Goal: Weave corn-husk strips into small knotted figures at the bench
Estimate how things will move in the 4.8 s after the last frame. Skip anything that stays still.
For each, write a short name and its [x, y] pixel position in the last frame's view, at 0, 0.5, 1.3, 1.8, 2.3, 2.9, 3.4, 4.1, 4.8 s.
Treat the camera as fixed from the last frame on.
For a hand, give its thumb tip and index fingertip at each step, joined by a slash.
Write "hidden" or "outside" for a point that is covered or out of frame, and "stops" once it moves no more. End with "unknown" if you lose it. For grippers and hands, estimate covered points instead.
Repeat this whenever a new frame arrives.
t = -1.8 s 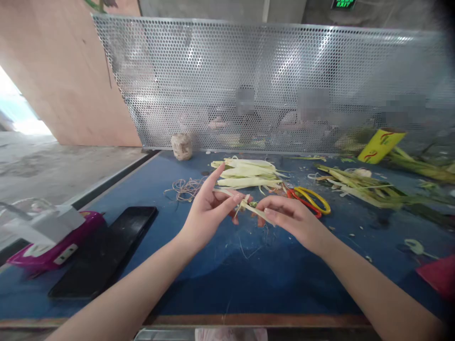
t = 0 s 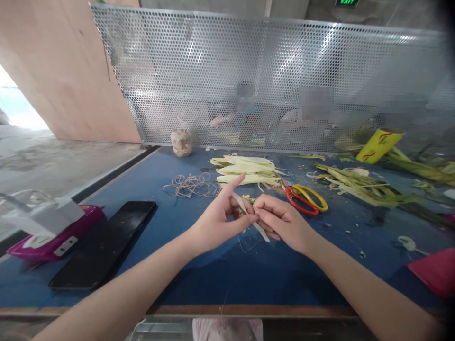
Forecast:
knotted pale corn-husk strips: [252, 218] [253, 218] [257, 212] [256, 206] [255, 207] [253, 214] [253, 209] [257, 206] [254, 200]
left hand: [258, 218]/[247, 175] [262, 233]/[248, 175] [249, 214]/[234, 168] [249, 213]/[238, 182] [260, 216]/[240, 183] [258, 221]/[243, 185] [256, 218]/[229, 175] [252, 212]/[223, 167] [254, 208]/[230, 175]
right hand: [254, 211]/[258, 222] [259, 206]/[264, 215] [248, 214]/[248, 207] [250, 210]/[253, 212] [255, 203]/[254, 207] [254, 205]/[253, 211] [249, 211]/[249, 212] [250, 206]/[254, 212] [257, 200]/[249, 194]

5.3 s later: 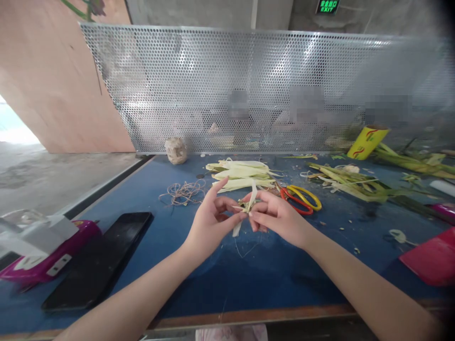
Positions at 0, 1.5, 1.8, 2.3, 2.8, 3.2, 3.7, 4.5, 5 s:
knotted pale corn-husk strips: [246, 210] [253, 215] [253, 219] [248, 215] [248, 214] [248, 210] [248, 213] [243, 224] [243, 219]
left hand: [248, 214]/[228, 180] [251, 224]/[240, 181] [255, 226]/[240, 184] [249, 219]/[217, 171] [240, 216]/[218, 174] [237, 217]/[227, 183] [241, 215]/[232, 185] [245, 223]/[235, 186] [242, 221]/[240, 182]
right hand: [247, 213]/[243, 202] [251, 212]/[252, 219] [253, 206]/[258, 216] [246, 218]/[248, 214] [249, 214]/[248, 218] [250, 212]/[252, 216] [248, 213]/[250, 217] [247, 221]/[247, 227] [248, 218]/[250, 222]

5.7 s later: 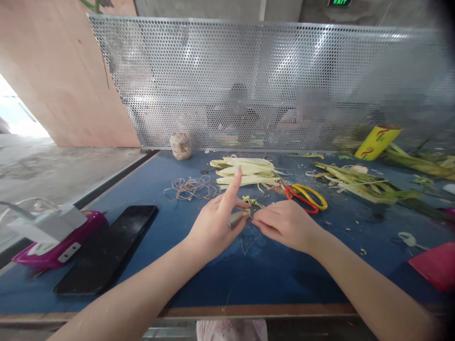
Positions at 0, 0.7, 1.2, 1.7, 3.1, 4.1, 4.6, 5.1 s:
knotted pale corn-husk strips: [247, 215] [254, 216] [255, 214] [254, 209] [247, 218] [250, 233] [254, 211] [255, 211]
left hand: [245, 217]/[239, 170] [249, 219]/[242, 175] [239, 211]/[248, 179] [242, 212]/[251, 182] [251, 202]/[241, 183] [259, 225]/[249, 184] [255, 213]/[241, 182] [254, 211]/[242, 184]
right hand: [254, 223]/[259, 230] [256, 218]/[253, 215] [252, 214]/[256, 217] [256, 207]/[256, 215] [252, 217]/[246, 224] [254, 208]/[263, 223] [276, 187]/[283, 185] [256, 212]/[263, 216]

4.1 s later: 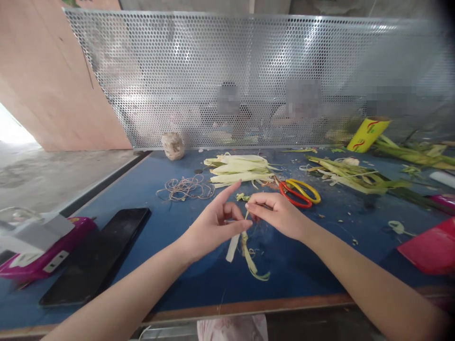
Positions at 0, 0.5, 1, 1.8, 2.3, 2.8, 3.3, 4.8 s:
knotted pale corn-husk strips: [244, 231] [246, 209] [248, 209] [243, 212] [245, 214] [250, 204] [248, 209] [251, 211]
left hand: [251, 223]/[241, 182] [247, 211]/[233, 180] [246, 209]/[234, 182] [251, 221]/[235, 177] [251, 220]/[241, 179] [245, 209]/[226, 171] [244, 210]/[233, 181] [253, 221]/[235, 183]
right hand: [247, 206]/[257, 220] [268, 184]/[274, 181] [249, 210]/[256, 213] [248, 211]/[251, 222] [251, 213]/[257, 224] [259, 203]/[264, 215] [246, 213]/[245, 206] [246, 213]/[246, 216]

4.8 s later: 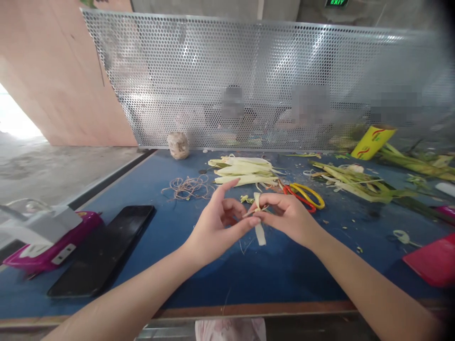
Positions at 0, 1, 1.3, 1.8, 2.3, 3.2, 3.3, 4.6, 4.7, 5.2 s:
knotted pale corn-husk strips: [257, 212] [254, 213] [252, 221] [249, 216] [251, 214] [251, 211] [251, 210] [253, 218] stops
left hand: [260, 222]/[242, 184] [242, 208]/[226, 170] [256, 223]/[237, 174] [248, 219]/[234, 172] [247, 219]/[234, 174] [247, 213]/[217, 168] [246, 212]/[218, 167] [255, 222]/[238, 172] [256, 225]/[240, 173] [252, 224]/[233, 170]
right hand: [252, 214]/[252, 217] [254, 208]/[250, 219] [253, 215]/[254, 228] [254, 215]/[257, 228] [254, 214]/[261, 229] [253, 209]/[264, 228] [256, 202]/[260, 223] [255, 205]/[261, 212] [255, 207]/[260, 212] [255, 202]/[259, 207]

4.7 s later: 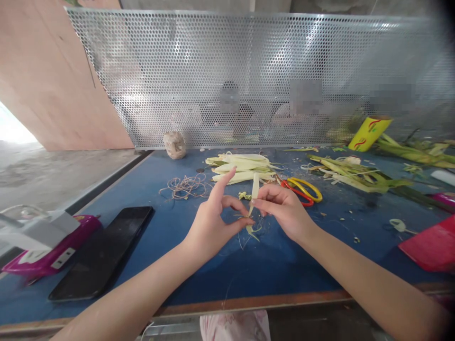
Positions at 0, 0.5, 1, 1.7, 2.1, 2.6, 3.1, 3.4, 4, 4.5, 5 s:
left hand: [252, 221]/[234, 170] [249, 220]/[227, 168] [248, 217]/[234, 171] [247, 223]/[244, 174] [250, 220]/[230, 173] [239, 211]/[227, 173] [237, 214]/[235, 177] [238, 213]/[237, 182] [236, 212]/[238, 185] [236, 211]/[238, 182] [237, 208]/[231, 180]
right hand: [251, 203]/[256, 207] [250, 199]/[256, 203] [250, 200]/[252, 204] [251, 200]/[258, 204] [245, 211]/[242, 206] [249, 208]/[243, 204] [253, 208]/[251, 210] [252, 205]/[252, 207] [249, 205]/[250, 211] [251, 205]/[252, 210] [245, 212]/[252, 215]

